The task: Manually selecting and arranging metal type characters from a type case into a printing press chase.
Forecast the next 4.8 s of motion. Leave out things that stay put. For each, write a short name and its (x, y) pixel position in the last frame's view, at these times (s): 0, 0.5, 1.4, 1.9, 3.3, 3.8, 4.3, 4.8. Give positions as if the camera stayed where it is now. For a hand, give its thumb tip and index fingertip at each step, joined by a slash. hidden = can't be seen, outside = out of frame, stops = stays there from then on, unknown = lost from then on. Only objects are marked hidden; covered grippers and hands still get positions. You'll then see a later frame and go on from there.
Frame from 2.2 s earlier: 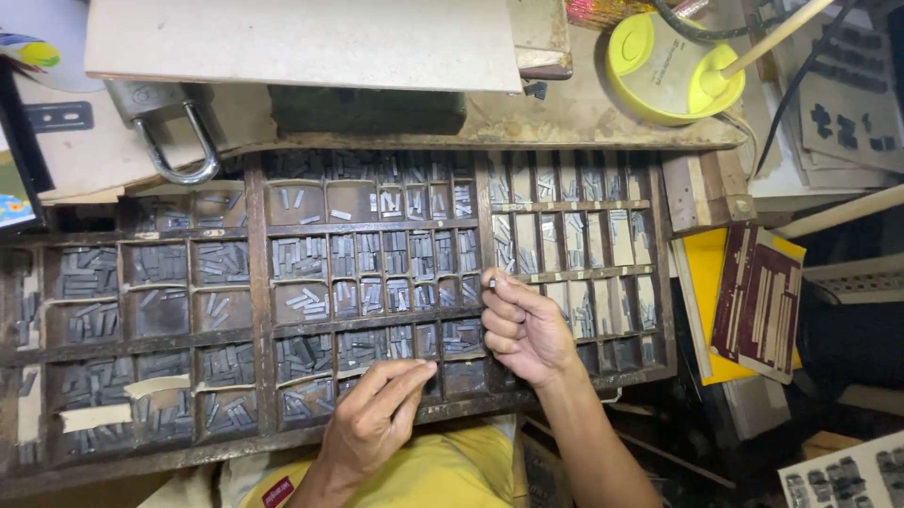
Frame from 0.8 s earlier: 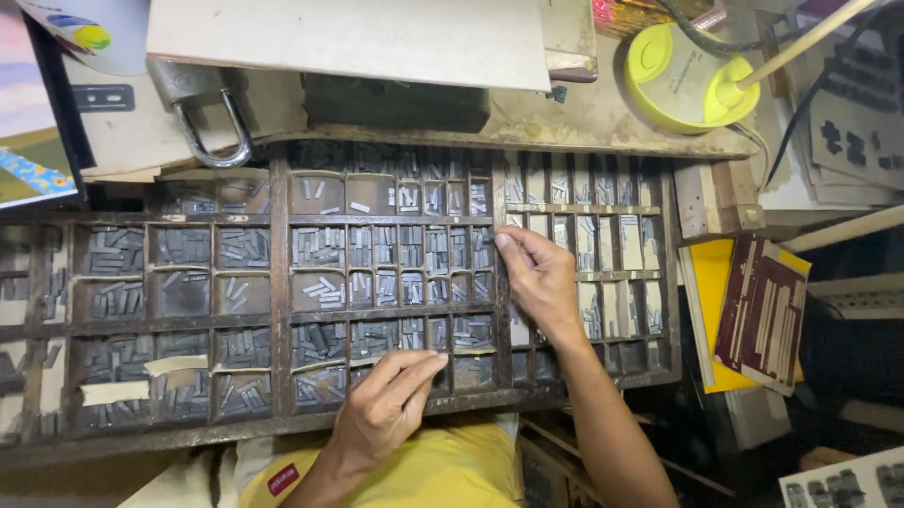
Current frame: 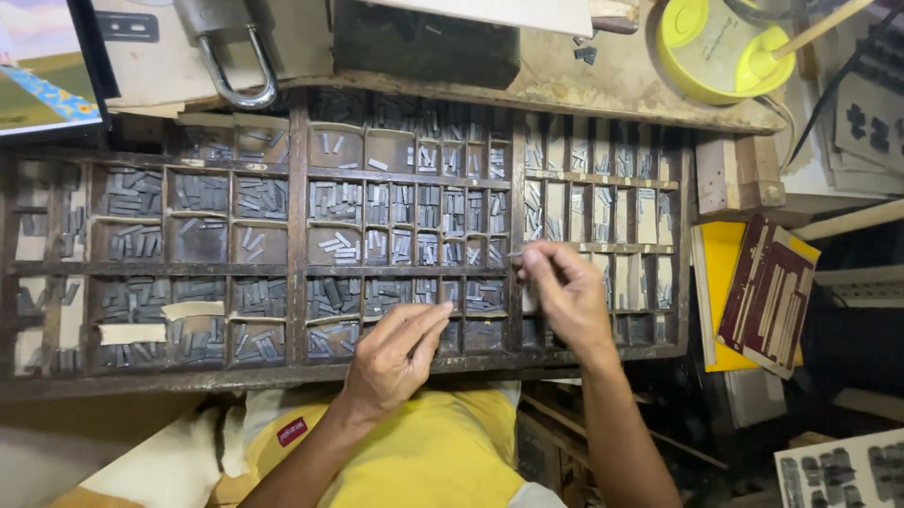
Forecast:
row of metal type: (448, 310) (449, 326) (426, 315) (429, 318) (427, 342) (425, 340) (431, 346) (438, 348)
small metal type piece: (517, 257) (460, 321) hidden hidden hidden hidden hidden hidden
small metal type piece: hidden hidden (477, 252) (524, 301) (455, 338) (485, 328) (470, 342) (447, 349)
left hand: (442, 329)/(447, 306) (441, 336)/(455, 324) (418, 324)/(427, 310) (421, 335)/(424, 312) (429, 342)/(432, 321) (428, 342)/(431, 323) (432, 345)/(436, 330) (435, 355)/(442, 336)
right hand: (528, 259)/(514, 259) (462, 319)/(451, 324) (485, 259)/(483, 258) (524, 304)/(520, 303) (460, 340)/(456, 332) (484, 337)/(492, 313) (470, 348)/(475, 341) (443, 355)/(442, 349)

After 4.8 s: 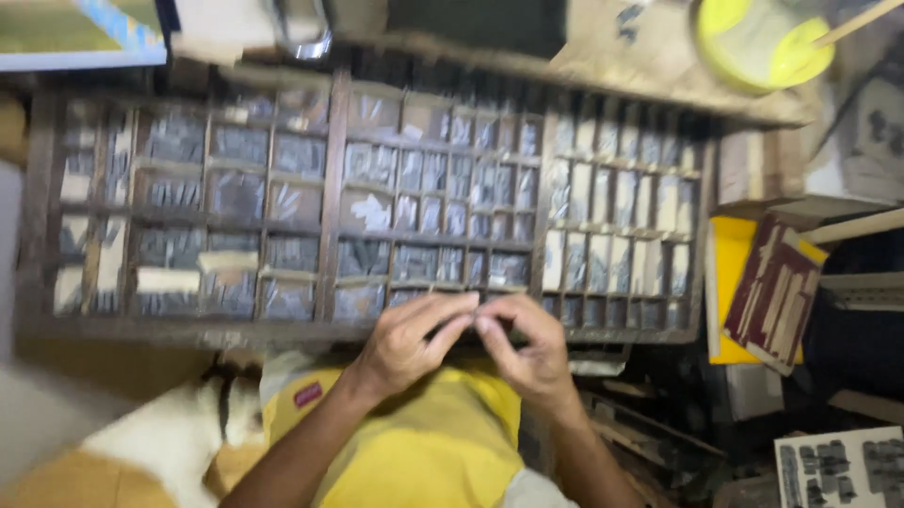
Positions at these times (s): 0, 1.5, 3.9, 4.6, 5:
row of metal type: (472, 312) (491, 272) hidden (439, 294) (453, 303)
small metal type piece: (480, 313) (517, 275) hidden hidden hidden
left hand: (469, 318)/(478, 300) (485, 278)/(496, 262) (414, 318)/(421, 301) (436, 310)/(433, 294) (455, 306)/(452, 294)
right hand: (477, 318)/(475, 313) (524, 270)/(522, 261) (531, 300)/(529, 274) (693, 343)/(685, 309) (688, 323)/(681, 317)

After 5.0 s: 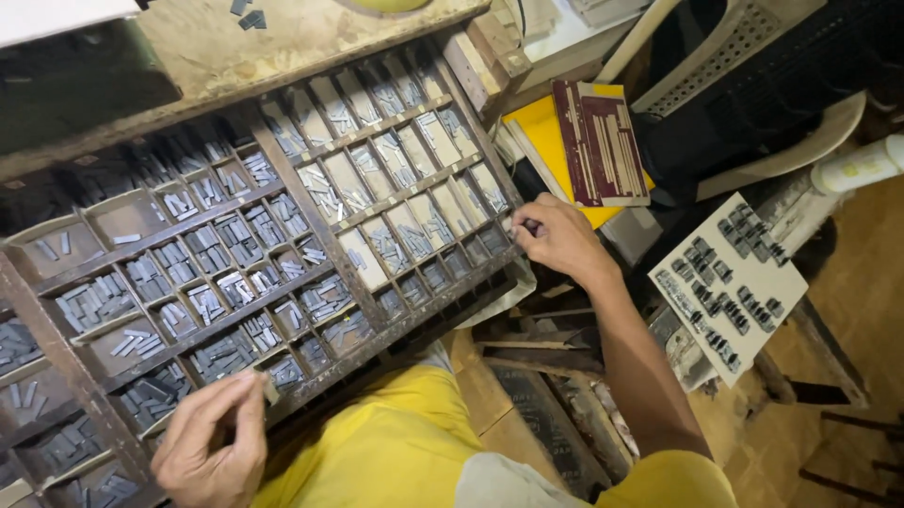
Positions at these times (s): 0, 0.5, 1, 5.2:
left hand: (270, 381)/(253, 375) (319, 386)/(322, 355) (411, 365)/(423, 354) (383, 341)/(392, 313)
right hand: (521, 232)/(515, 229) (472, 302)/(469, 285) (506, 325)/(498, 321) (711, 346)/(720, 333)

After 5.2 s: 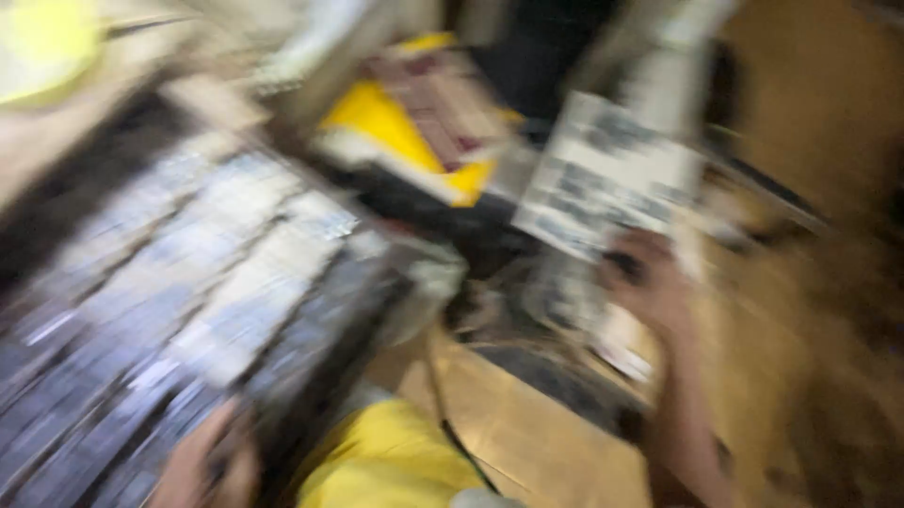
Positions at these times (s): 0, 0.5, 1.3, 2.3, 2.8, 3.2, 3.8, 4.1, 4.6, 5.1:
row of metal type: hidden (200, 436) outside (139, 486) outside outside outside outside outside outside
left hand: (244, 432)/(237, 402) (216, 438)/(193, 423) outside (166, 480)/(156, 469) (148, 501)/(126, 492) outside outside outside outside outside
right hand: (607, 266)/(611, 249) (565, 259)/(577, 245) (244, 369)/(232, 365) (207, 364)/(201, 354) (190, 429)/(191, 421) (191, 462)/(185, 453) outside outside outside outside

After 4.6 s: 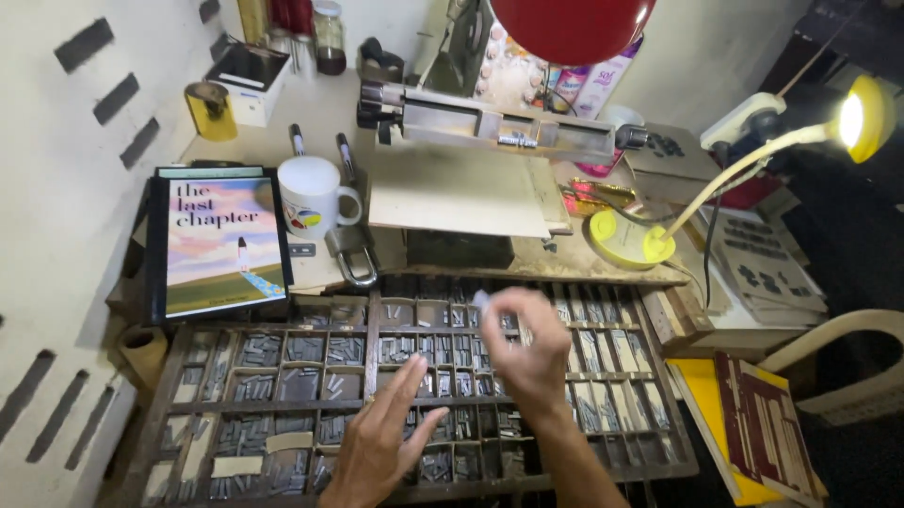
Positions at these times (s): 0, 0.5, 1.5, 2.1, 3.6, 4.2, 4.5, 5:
row of metal type: (480, 301) (464, 212) (462, 209) (462, 209) (462, 209) (462, 202) (461, 207) (461, 214)
left hand: (445, 418)/(421, 360) (410, 434)/(407, 399) (385, 422)/(400, 403) (370, 426)/(370, 422) (392, 436)/(379, 474) (390, 433)/(373, 473) (392, 433)/(371, 468) (362, 447)/(374, 449)
right hand: (488, 309)/(485, 314) (470, 213)/(475, 200) (552, 404)/(554, 401) outside (495, 206)/(492, 197) (450, 206)/(457, 200) (443, 204)/(460, 196) (418, 367)/(417, 367)

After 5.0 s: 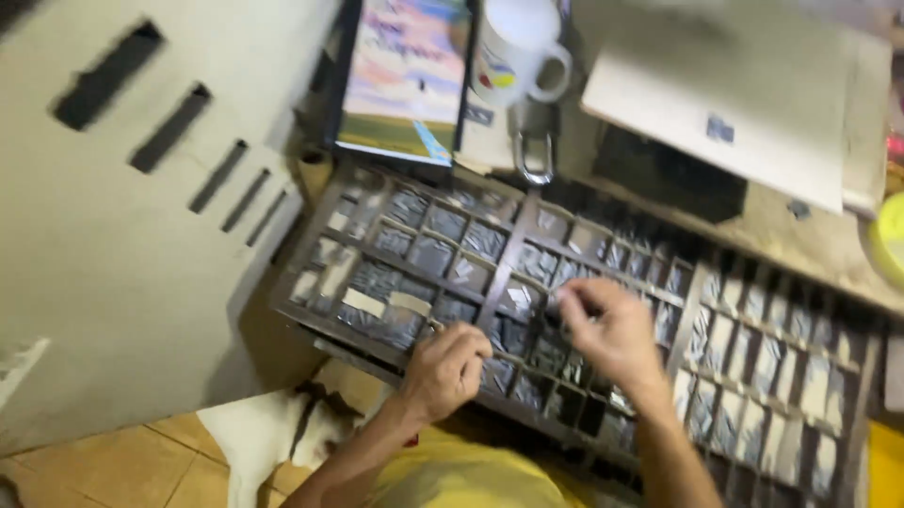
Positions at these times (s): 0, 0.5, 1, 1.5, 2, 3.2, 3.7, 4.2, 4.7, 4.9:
small metal type piece: hidden hidden (483, 274) (629, 413) (691, 424) hidden hidden hidden hidden hidden
left hand: (473, 345)/(483, 353) (422, 326)/(435, 330) (418, 318)/(433, 327) (605, 426)/(618, 413) (604, 427)/(621, 420) (382, 242)/(387, 217) (379, 268)/(371, 247) stops
right hand: (561, 296)/(559, 295) (433, 177)/(453, 149) (483, 287)/(481, 263) (645, 421)/(641, 411) (692, 430)/(689, 421) (458, 226)/(450, 199) (427, 206)/(440, 222) (434, 190)/(463, 220) (456, 204)/(444, 208) (453, 199)/(470, 228)

